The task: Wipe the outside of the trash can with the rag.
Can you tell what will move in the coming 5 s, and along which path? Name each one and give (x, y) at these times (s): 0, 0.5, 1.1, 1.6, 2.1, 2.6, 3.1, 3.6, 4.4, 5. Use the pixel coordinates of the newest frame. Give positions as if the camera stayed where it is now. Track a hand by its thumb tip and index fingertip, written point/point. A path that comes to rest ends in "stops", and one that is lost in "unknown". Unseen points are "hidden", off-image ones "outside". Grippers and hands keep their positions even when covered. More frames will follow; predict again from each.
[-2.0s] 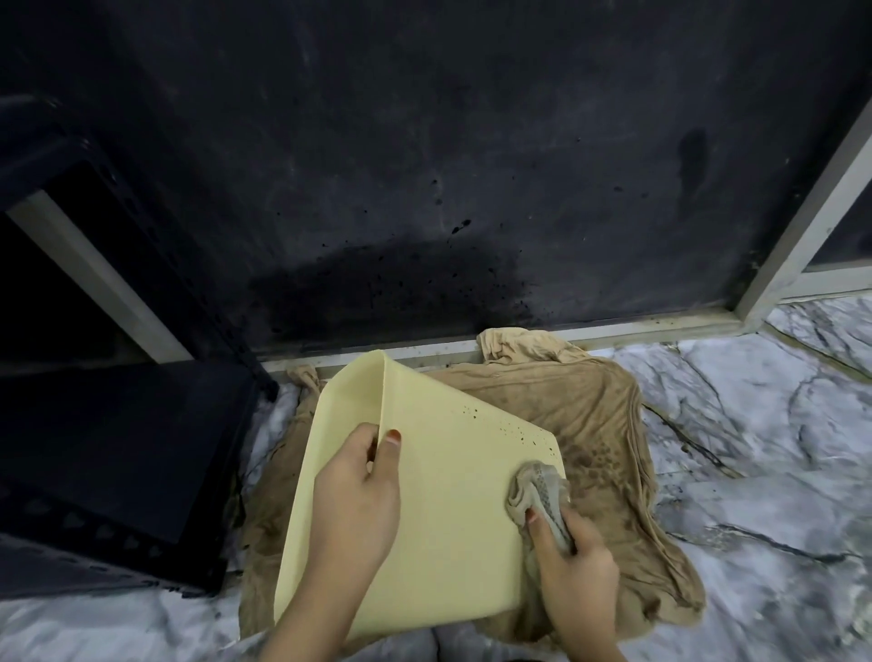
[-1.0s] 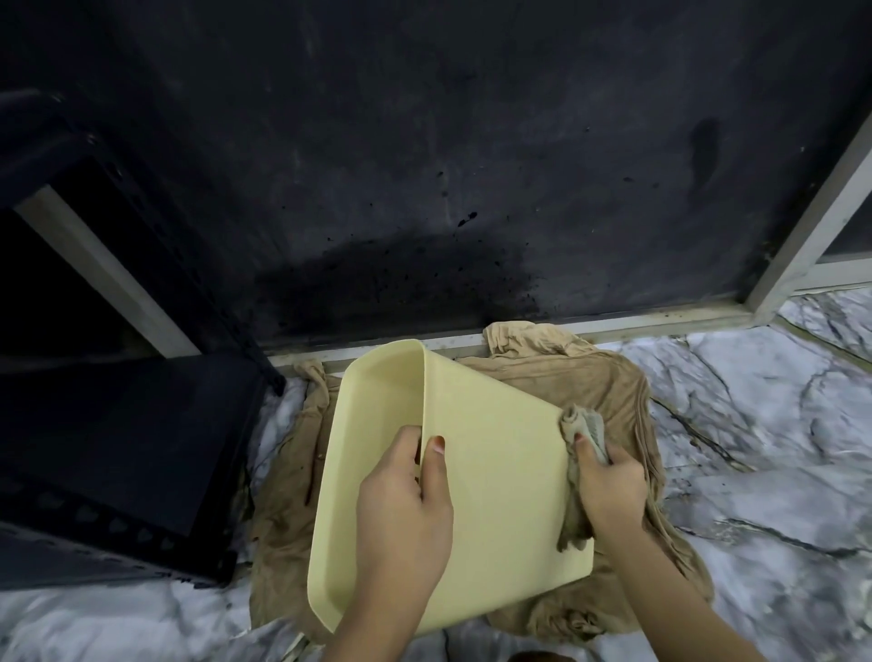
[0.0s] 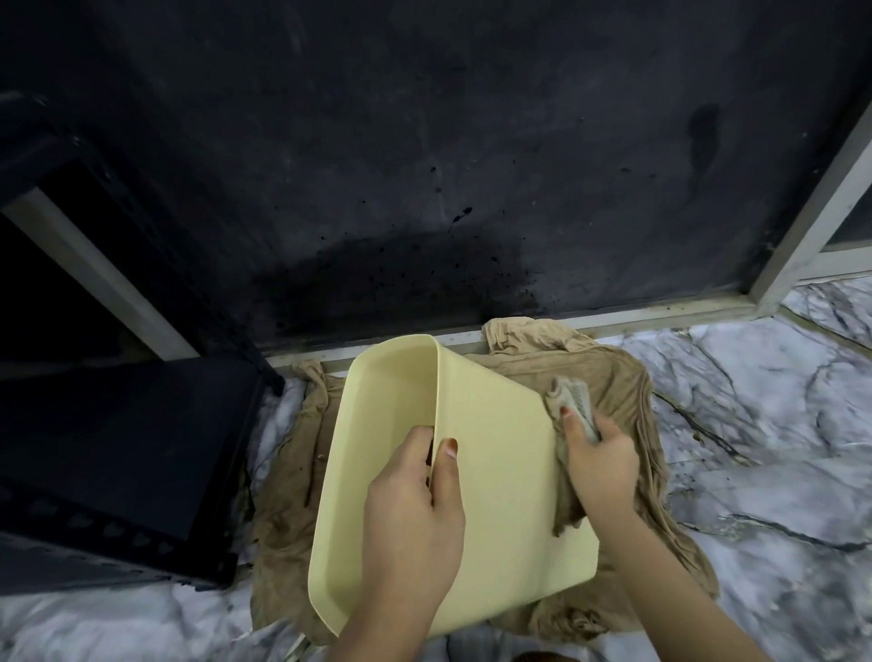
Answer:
pale yellow plastic trash can: (461, 485) (459, 487) (452, 512) (444, 513) (438, 510) (451, 511) (447, 510) (443, 526) (422, 490) (429, 492)
grey-green rag: (571, 426) (598, 498) (511, 439) (544, 411) (594, 461) (494, 395) (600, 435) (623, 469) (534, 438) (592, 460)
left hand: (449, 440)/(453, 468) (442, 440)/(456, 383) (444, 407)/(443, 391) (411, 418)/(415, 406) (398, 415)/(416, 421) (427, 422)/(440, 448) (435, 431)/(457, 431) (432, 411)/(414, 471) (410, 417)/(399, 467) (408, 418)/(403, 457)
right hand: (570, 408)/(573, 410) (595, 500)/(601, 496) (504, 460)/(501, 441) (545, 400)/(542, 400) (592, 460)/(595, 457) (489, 394)/(487, 387) (599, 419)/(596, 431) (617, 463)/(621, 467) (530, 436)/(531, 451) (585, 457)/(588, 473)

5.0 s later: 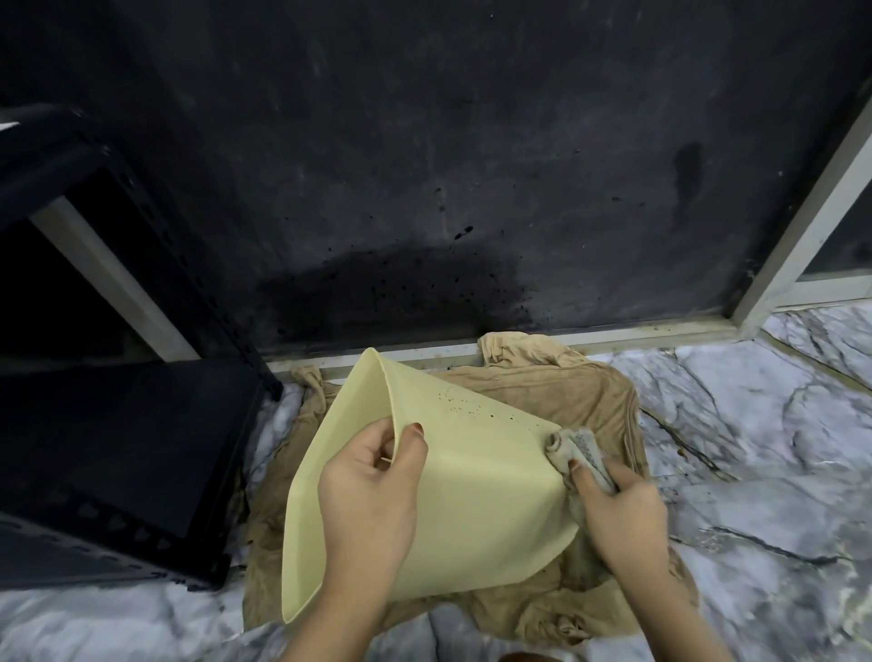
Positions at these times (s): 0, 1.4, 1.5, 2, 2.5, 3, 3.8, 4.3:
pale yellow plastic trash can: (429, 489) (429, 468) (432, 465) (421, 464) (427, 462) (429, 466) (433, 471) (436, 466)
grey-green rag: (580, 467) (537, 474) (492, 457) (505, 421) (580, 468) (455, 420) (450, 410) (554, 429)
left hand: (412, 419)/(405, 456) (395, 412)/(422, 411) (402, 417)/(429, 418) (387, 415)/(412, 415) (392, 413)/(420, 423) (400, 415)/(427, 422) (402, 413)/(429, 432) (407, 413)/(428, 435)
right hand: (574, 464)/(577, 479) (527, 489)/(533, 486) (484, 469)/(489, 469) (504, 409)/(516, 404) (580, 464)/(581, 477) (450, 430)/(450, 421) (445, 412)/(444, 410) (548, 414)/(560, 424)

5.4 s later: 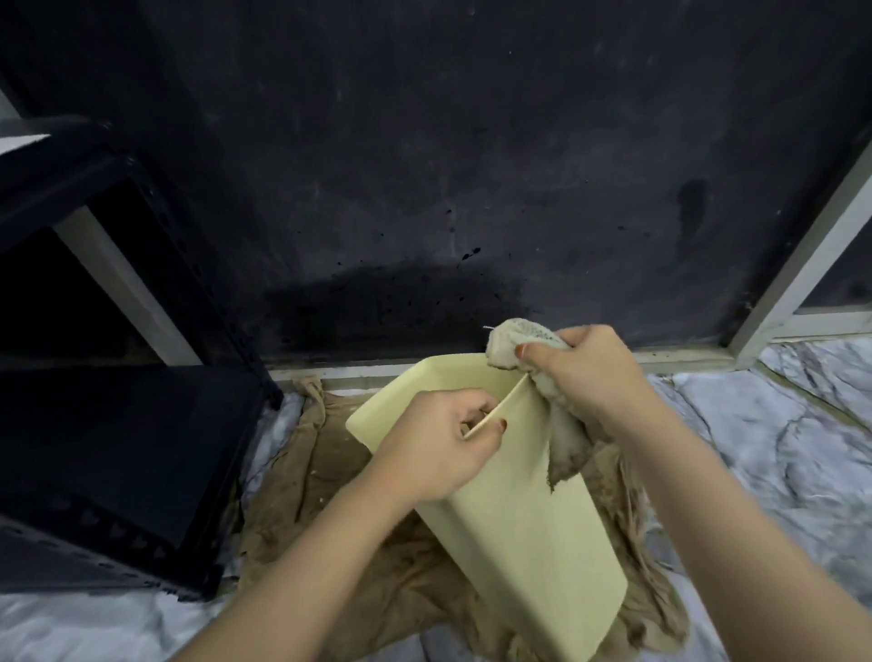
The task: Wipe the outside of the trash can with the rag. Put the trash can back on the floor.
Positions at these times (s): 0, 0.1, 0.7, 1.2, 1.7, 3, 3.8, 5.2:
pale yellow plastic trash can: (501, 498) (504, 501) (512, 496) (513, 499) (453, 419) (443, 429) stops
grey-green rag: (541, 375) (551, 383) (586, 432) (621, 509) (537, 431) (507, 515) (466, 403) hidden
left hand: (505, 419)/(513, 431) (506, 427)/(519, 439) (448, 427)/(434, 425) (444, 516)/(444, 520) (374, 438)/(385, 425) (339, 565)/(335, 483) (357, 438)/(357, 379) unknown
right hand: (519, 348)/(538, 369) (528, 361)/(553, 374) (574, 399)/(584, 418) (611, 479)/(626, 499) (534, 424)/(539, 437) (500, 512)/(506, 498) (469, 396)/(479, 398) unknown

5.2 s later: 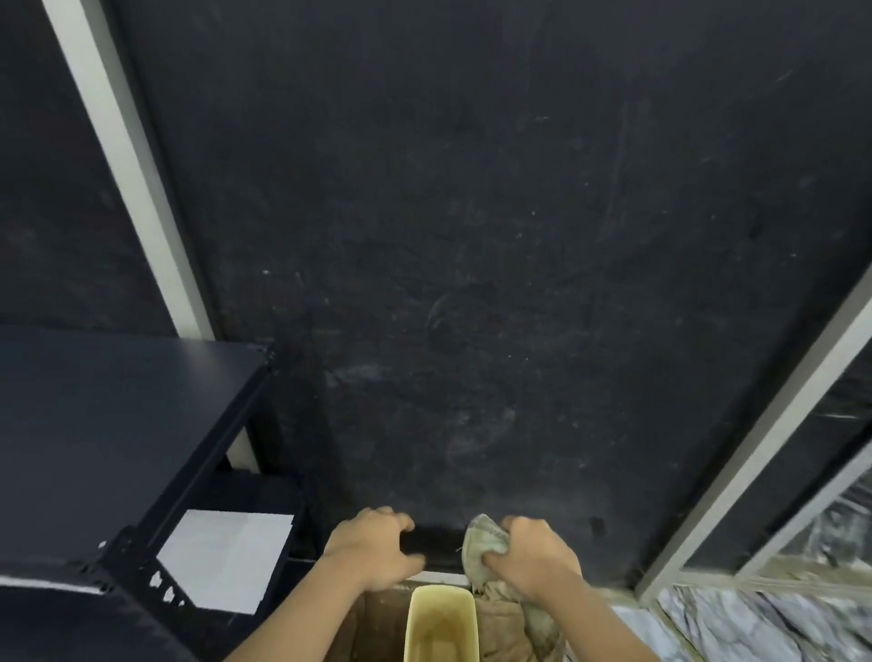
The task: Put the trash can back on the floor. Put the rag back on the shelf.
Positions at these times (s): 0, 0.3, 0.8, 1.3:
grey-green rag: (488, 553) (414, 508) (186, 399) (117, 412)
left hand: (427, 554)/(416, 516) (352, 516)/(336, 477) (135, 442)/(121, 408) (77, 452)/(69, 421)
right hand: (488, 552)/(503, 556) (416, 507)/(419, 506) (181, 401)/(188, 387) (111, 410)/(131, 397)

